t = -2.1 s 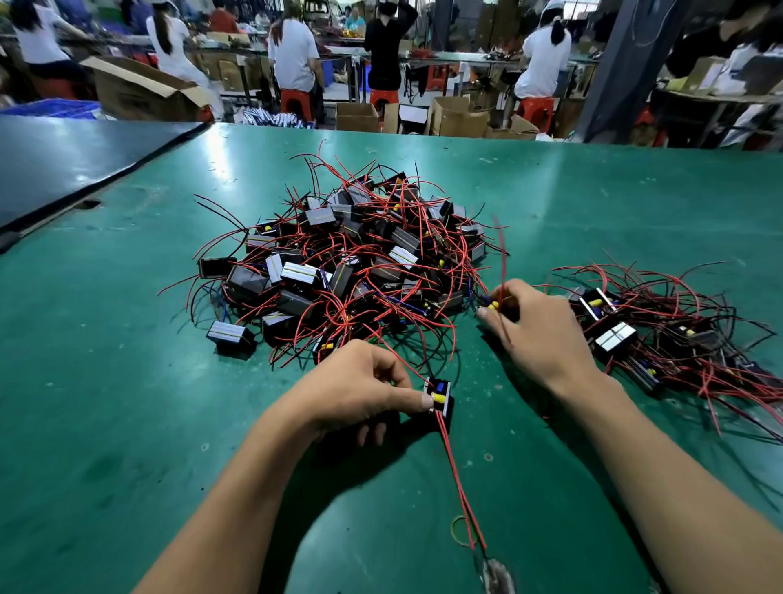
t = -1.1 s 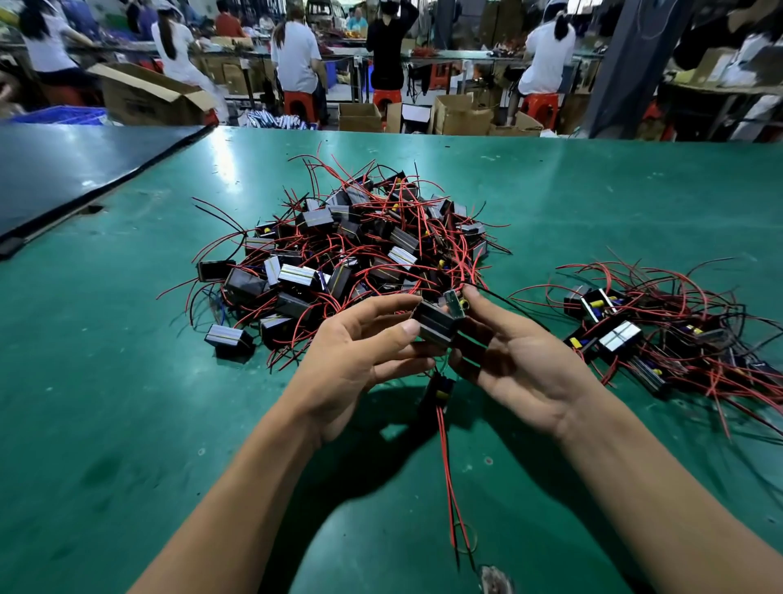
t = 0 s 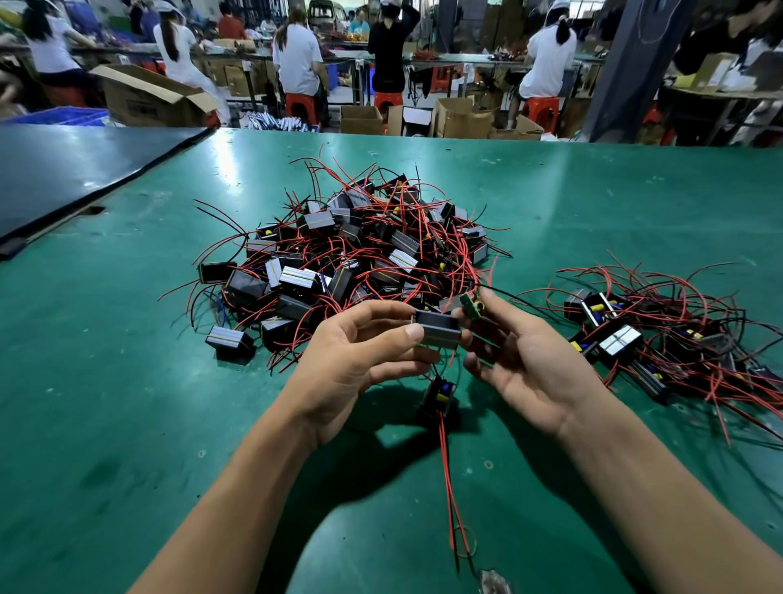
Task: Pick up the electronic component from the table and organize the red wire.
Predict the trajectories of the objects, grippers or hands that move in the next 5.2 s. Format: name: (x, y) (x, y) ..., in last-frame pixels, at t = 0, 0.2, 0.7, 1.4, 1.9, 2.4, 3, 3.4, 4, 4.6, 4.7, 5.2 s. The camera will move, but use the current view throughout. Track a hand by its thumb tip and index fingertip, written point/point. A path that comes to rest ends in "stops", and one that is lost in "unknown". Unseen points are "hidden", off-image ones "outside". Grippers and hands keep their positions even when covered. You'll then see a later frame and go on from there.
black module with red wires: (442, 396) (442, 396) (442, 396) (442, 396) (445, 397) (449, 391) (442, 375) (458, 399) (494, 440) (397, 309) (400, 321) (417, 334)
black module with red wires: (438, 328) (440, 351) (443, 342) (428, 326) (523, 263) (523, 237) stops
left hand: (418, 338)/(417, 319) (423, 345)/(420, 331) (428, 352)/(422, 328) (408, 328)/(410, 311) (449, 373)/(440, 380) (461, 386)/(446, 384) (449, 387)/(430, 361) (464, 415)/(445, 388) (471, 444)/(483, 398) (400, 316)/(385, 300) (413, 330)/(394, 317) (429, 347)/(415, 317)
right hand: (469, 295)/(455, 309) (446, 316)/(437, 321) (448, 311)/(447, 311) (430, 342)/(431, 309) (518, 267)/(545, 260) (519, 267)/(511, 248) (458, 315)/(466, 321) (467, 329)/(470, 313) (474, 315)/(469, 316) (443, 291)/(438, 281) (431, 285)/(433, 270) (421, 281)/(430, 267)

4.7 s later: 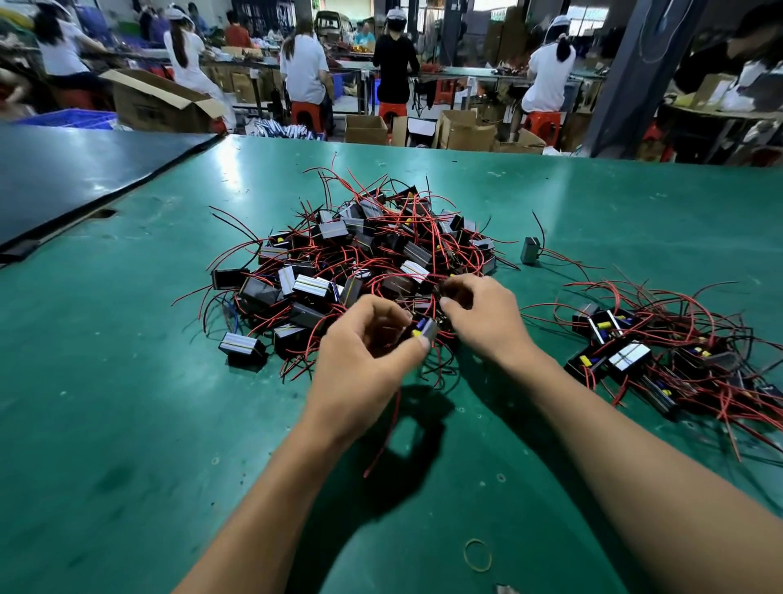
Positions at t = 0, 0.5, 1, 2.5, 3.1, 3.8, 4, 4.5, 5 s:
black module with red wires: (418, 334) (436, 347) (430, 340) (440, 367) (452, 363) (452, 372) (449, 373) (416, 355) (426, 362)
black module with red wires: hidden (440, 315) (440, 316) (469, 418) (470, 419) (468, 417) (468, 416) (465, 416) (474, 408)
left hand: (429, 343)/(410, 329) (444, 360)/(431, 330) (430, 351)/(427, 327) (439, 376)/(435, 355) (436, 376)/(445, 339) (431, 380)/(446, 343) (448, 381)/(444, 345) (418, 360)/(403, 334) (421, 364)/(414, 348)
right hand: (442, 297)/(444, 281) (432, 292)/(440, 279) (433, 296)/(446, 284) (471, 354)/(455, 353) (472, 371)/(457, 346) (463, 370)/(464, 360) (460, 374)/(461, 362) (473, 365)/(468, 351) (493, 358)/(489, 344)

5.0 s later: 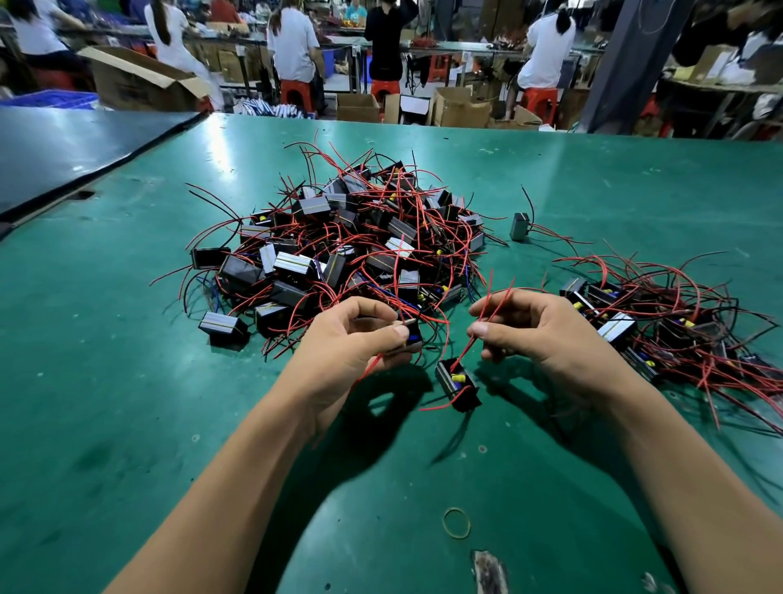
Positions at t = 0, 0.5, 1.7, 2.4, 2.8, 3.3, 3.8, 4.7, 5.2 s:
black module with red wires: (406, 336) (416, 364) (413, 394) (407, 396) (408, 401) (403, 408) (399, 414) stops
black module with red wires: (456, 382) (474, 378) (476, 369) (460, 379) (465, 372) (468, 368) (465, 370) (464, 377) (464, 381)
left hand: (402, 338)/(395, 323) (418, 352)/(419, 354) (424, 338)/(435, 333) (433, 334)/(435, 338) (436, 335)/(433, 338) (419, 317)/(427, 299) (426, 325)/(442, 311) (428, 319)/(441, 311) (447, 323)/(446, 319)
right hand: (475, 331)/(473, 318) (483, 330)/(497, 322) (448, 348)/(464, 342) (451, 338)/(456, 332) (437, 357)/(437, 351) (448, 341)/(451, 337) (442, 337)/(444, 340) (436, 344)/(443, 349) (442, 352)/(444, 356)

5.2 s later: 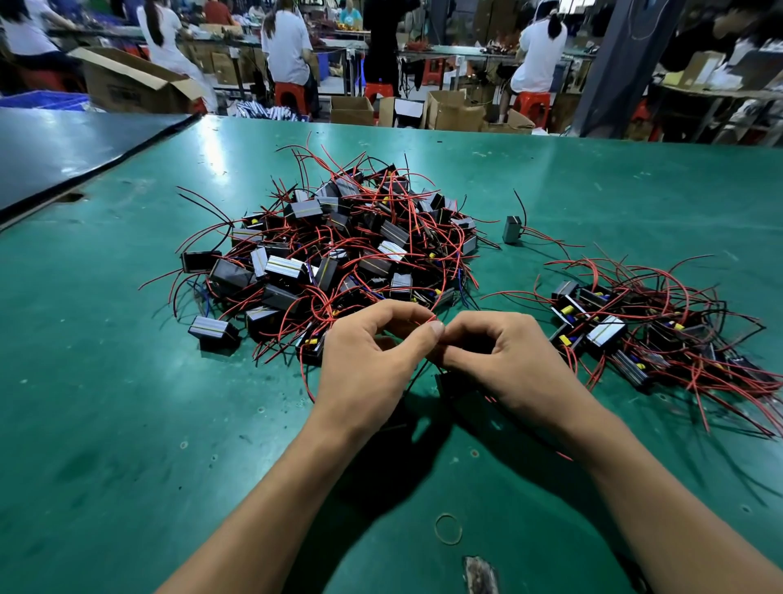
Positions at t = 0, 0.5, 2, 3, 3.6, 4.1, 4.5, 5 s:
black module with red wires: (391, 424) (390, 425) hidden hidden hidden hidden hidden (366, 420)
left hand: (439, 327)/(438, 324) (433, 328)/(438, 324) (434, 340)/(437, 335) (430, 338)/(429, 329) (425, 337)/(426, 327) (430, 340)/(433, 331) (426, 337)/(430, 327) (402, 305)/(404, 314)
right hand: (433, 356)/(436, 360) (432, 355)/(434, 359) (440, 334)/(448, 352) (441, 330)/(446, 337) (437, 346)/(428, 326) (439, 330)/(444, 337) (438, 330)/(439, 330) (448, 318)/(441, 334)

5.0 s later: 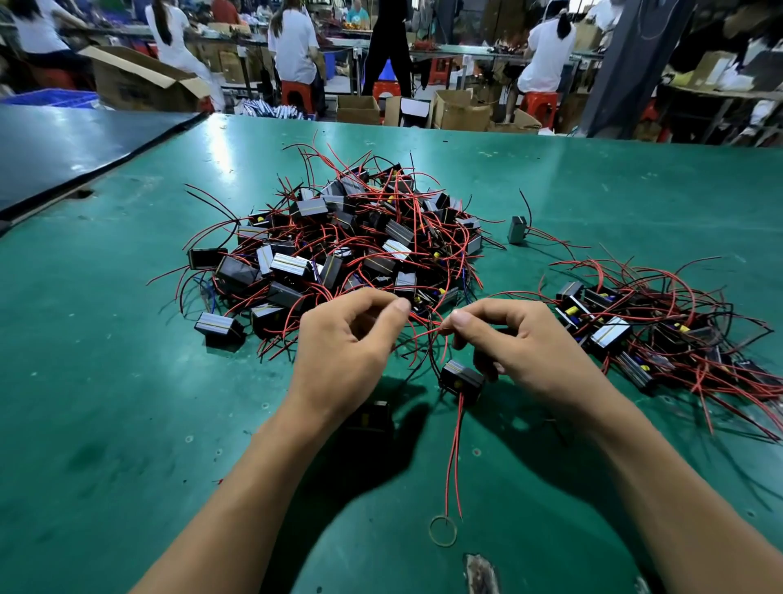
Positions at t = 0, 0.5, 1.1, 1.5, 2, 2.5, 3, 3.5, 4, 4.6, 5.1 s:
black module with red wires: (368, 416) (359, 424) (357, 428) (358, 426) (351, 434) (350, 431) (349, 434) (336, 434) (334, 437) stops
black module with red wires: (462, 380) (461, 382) (449, 386) (467, 392) (466, 391) (470, 391) stops
left hand: (405, 303)/(407, 312) (425, 347)/(432, 339) (419, 340)/(422, 330) (412, 332)/(416, 325) (413, 334)/(423, 330) (423, 331)/(426, 333) (427, 337)/(428, 338) (427, 347)/(427, 348) (427, 348)/(425, 353) (429, 350)/(426, 356) (430, 352)/(431, 357)
right hand: (451, 317)/(444, 333) (432, 340)/(427, 333) (427, 358)/(422, 348) (431, 347)/(428, 345) (430, 344)/(426, 346) (431, 344)/(429, 348) (437, 334)/(422, 308) (433, 338)/(426, 336) (434, 345)/(435, 355) (432, 348)/(433, 337) (431, 344)/(434, 340)

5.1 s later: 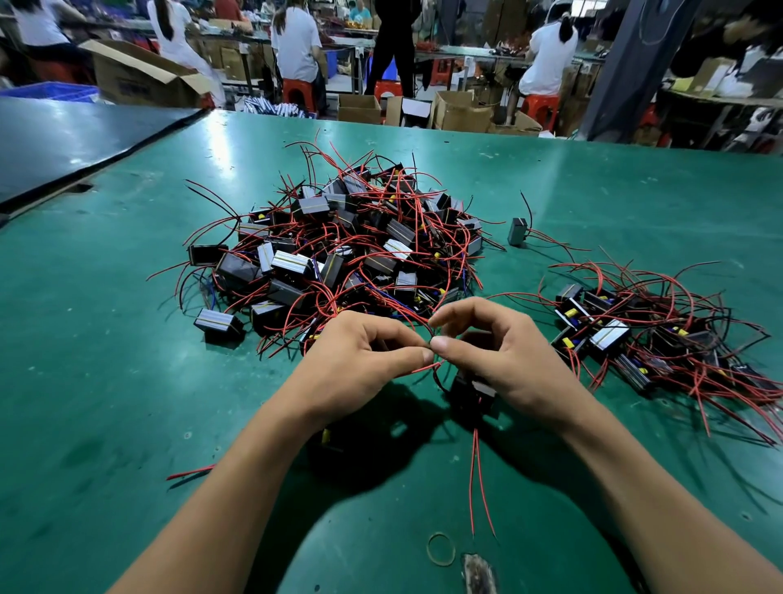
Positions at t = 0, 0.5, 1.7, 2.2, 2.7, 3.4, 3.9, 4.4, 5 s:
black module with red wires: (328, 436) (328, 435) (324, 436) (322, 434) (322, 435) (367, 406) (422, 404) (544, 279) (576, 297)
black module with red wires: (473, 393) (469, 394) (471, 395) (472, 394) (469, 397) (500, 389) (488, 378) (576, 292) (600, 302)
left hand: (431, 352)/(431, 358) (429, 348)/(429, 354) (425, 351)/(427, 353) (426, 350)/(428, 354) (429, 351)/(429, 358) (395, 315)/(406, 348) (388, 305)/(404, 351) (384, 307)/(405, 336) (399, 331)/(413, 348)
right hand: (432, 345)/(435, 341) (433, 344)/(436, 349) (433, 353)/(430, 347) (434, 349)/(430, 341) (431, 342)/(431, 347) (473, 304)/(456, 340) (476, 326)/(466, 334) (642, 233)/(632, 239) (630, 261)/(732, 230)

